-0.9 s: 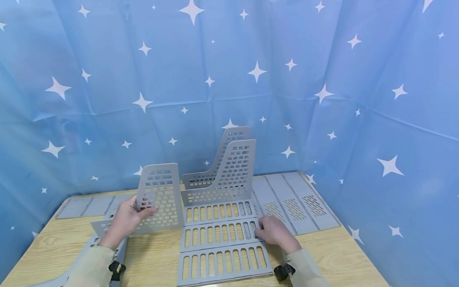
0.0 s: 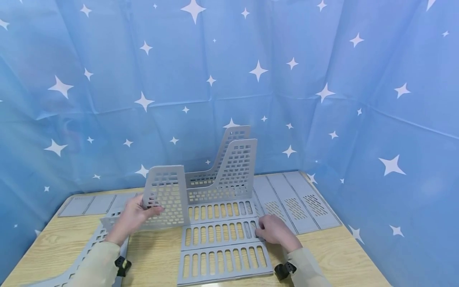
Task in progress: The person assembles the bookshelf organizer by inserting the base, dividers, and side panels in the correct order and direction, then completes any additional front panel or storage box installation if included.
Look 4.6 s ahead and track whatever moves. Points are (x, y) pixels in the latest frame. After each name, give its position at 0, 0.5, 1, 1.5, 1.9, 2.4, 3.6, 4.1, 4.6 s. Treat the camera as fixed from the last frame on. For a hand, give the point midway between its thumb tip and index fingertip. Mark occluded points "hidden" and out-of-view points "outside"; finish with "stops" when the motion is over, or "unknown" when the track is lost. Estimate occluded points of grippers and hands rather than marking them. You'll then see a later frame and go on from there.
gray perforated divider: (164, 206) (177, 204) (177, 201) (177, 200) (185, 203) (216, 199) (230, 197) (231, 196) (227, 184)
gray perforated divider: (90, 247) (90, 247) (90, 247) (90, 247) (90, 247) (90, 247) (90, 247) (90, 247) (107, 245)
left hand: (168, 206) (180, 205) (160, 209) (145, 214) (151, 217) (180, 215) (188, 210) (165, 213) unknown
right hand: (267, 233) (267, 232) (271, 228) (267, 233) (266, 234) (263, 236) (258, 227) (264, 244) (267, 237)

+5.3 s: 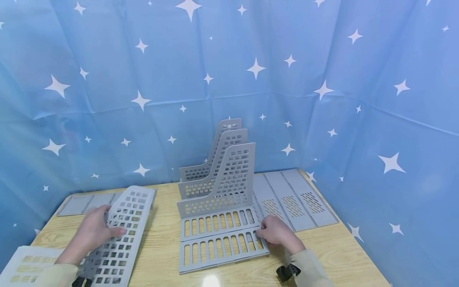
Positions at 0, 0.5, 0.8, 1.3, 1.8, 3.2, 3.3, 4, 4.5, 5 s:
gray slotted organizer base with dividers: (220, 223) (220, 223) (220, 224) (220, 224) (220, 224) (217, 243) stops
gray perforated divider: (115, 246) (148, 219) (150, 220) (149, 223) (151, 222) (206, 215) (206, 215) (229, 211) (230, 211) (228, 207)
gray perforated divider: hidden (82, 262) (82, 262) (82, 262) (82, 262) (82, 262) (82, 262) (82, 262) (82, 262) (97, 260)
left hand: (123, 218) (147, 196) (151, 197) (150, 198) (154, 208) (197, 219) (184, 222) (191, 228) (187, 228) (112, 246)
right hand: (266, 236) (266, 236) (266, 236) (266, 237) (266, 236) (263, 238) (263, 233) (259, 224) (260, 233) (264, 250)

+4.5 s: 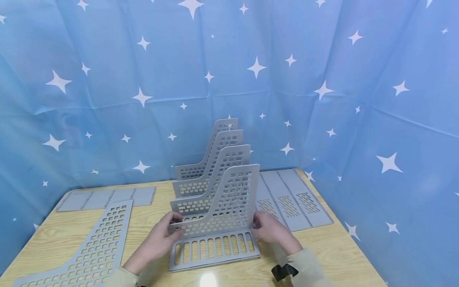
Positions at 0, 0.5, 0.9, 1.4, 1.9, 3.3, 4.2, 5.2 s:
gray slotted organizer base with dividers: (214, 243) (213, 242) (211, 238) (211, 238) (212, 238) (212, 238) (213, 237) (193, 228)
gray perforated divider: (95, 254) (98, 255) (100, 253) (112, 243) (142, 229) (154, 241) (154, 241) (219, 234)
left hand: (187, 225) (111, 242) (108, 249) (116, 230) (142, 225) (161, 235) (120, 259) (180, 255)
right hand: (259, 231) (262, 247) (260, 242) (259, 243) (258, 242) (259, 246) stops

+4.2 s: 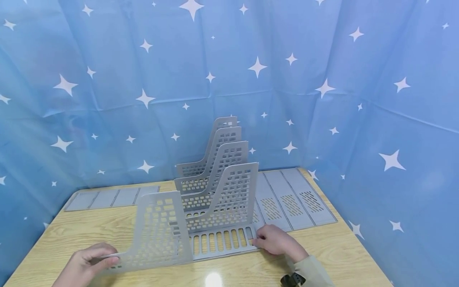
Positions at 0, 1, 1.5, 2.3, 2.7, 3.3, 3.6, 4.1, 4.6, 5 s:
gray slotted organizer base with dividers: (216, 236) (197, 227) (199, 233) (198, 233) (197, 231) (194, 211) (181, 199) (159, 208) (152, 208) (153, 208)
gray perforated divider: (224, 163) (224, 163) (224, 163) (224, 163) (222, 163) (215, 167) (210, 167) (192, 186) (184, 197) (184, 201)
gray perforated divider: (230, 204) (230, 204) (230, 204) (230, 204) (225, 196) (214, 188) (206, 191) (191, 217) (178, 225) (178, 227)
gray perforated divider: (158, 239) (221, 232) (230, 235) (231, 236) (231, 235) (217, 220) (214, 219) (185, 249) (172, 257) (171, 259)
large gray vented back panel: (285, 199) (285, 199) (285, 199) (285, 199) (285, 199) (285, 199) (285, 199) (285, 199) (285, 199) (275, 204)
left hand: (125, 257) (183, 253) (191, 254) (181, 228) (185, 230) (156, 204) (150, 191) (137, 193) (141, 196) (147, 190)
right hand: (262, 245) (262, 245) (261, 243) (258, 180) (251, 174) (268, 166) (283, 170) (269, 205) (262, 218) (292, 203)

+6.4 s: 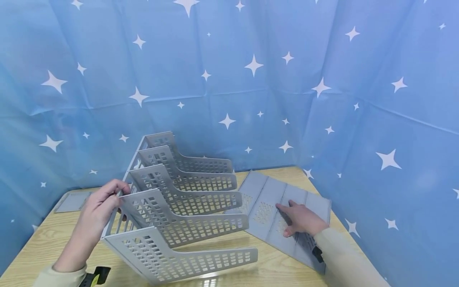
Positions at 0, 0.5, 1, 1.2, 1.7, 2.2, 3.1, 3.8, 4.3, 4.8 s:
gray perforated divider: (158, 261) (159, 259) (168, 261) (168, 261) (168, 259) (165, 260) (163, 260) (158, 256) stops
large gray vented back panel: (281, 217) (278, 212) (280, 213) (280, 213) (278, 213) (272, 209) stops
left hand: (130, 194) (133, 193) (145, 191) (147, 180) (150, 167) (149, 168) (148, 166) stops
right hand: (285, 221) (270, 214) (274, 220) (281, 222) (279, 216) (272, 214) (265, 257) (260, 254) stops

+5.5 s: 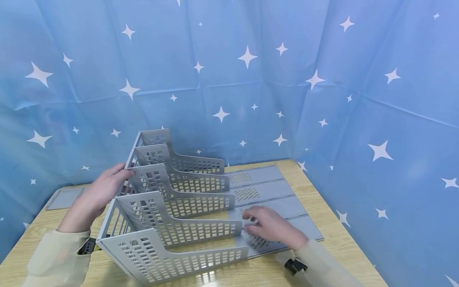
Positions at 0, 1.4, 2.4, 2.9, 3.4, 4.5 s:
gray perforated divider: (153, 262) (154, 261) (156, 261) (145, 263) (142, 262) (138, 263)
large gray vented back panel: (268, 205) (267, 207) (268, 207) (271, 210) (274, 214) (274, 214)
right hand: (249, 230) (242, 206) (242, 206) unknown

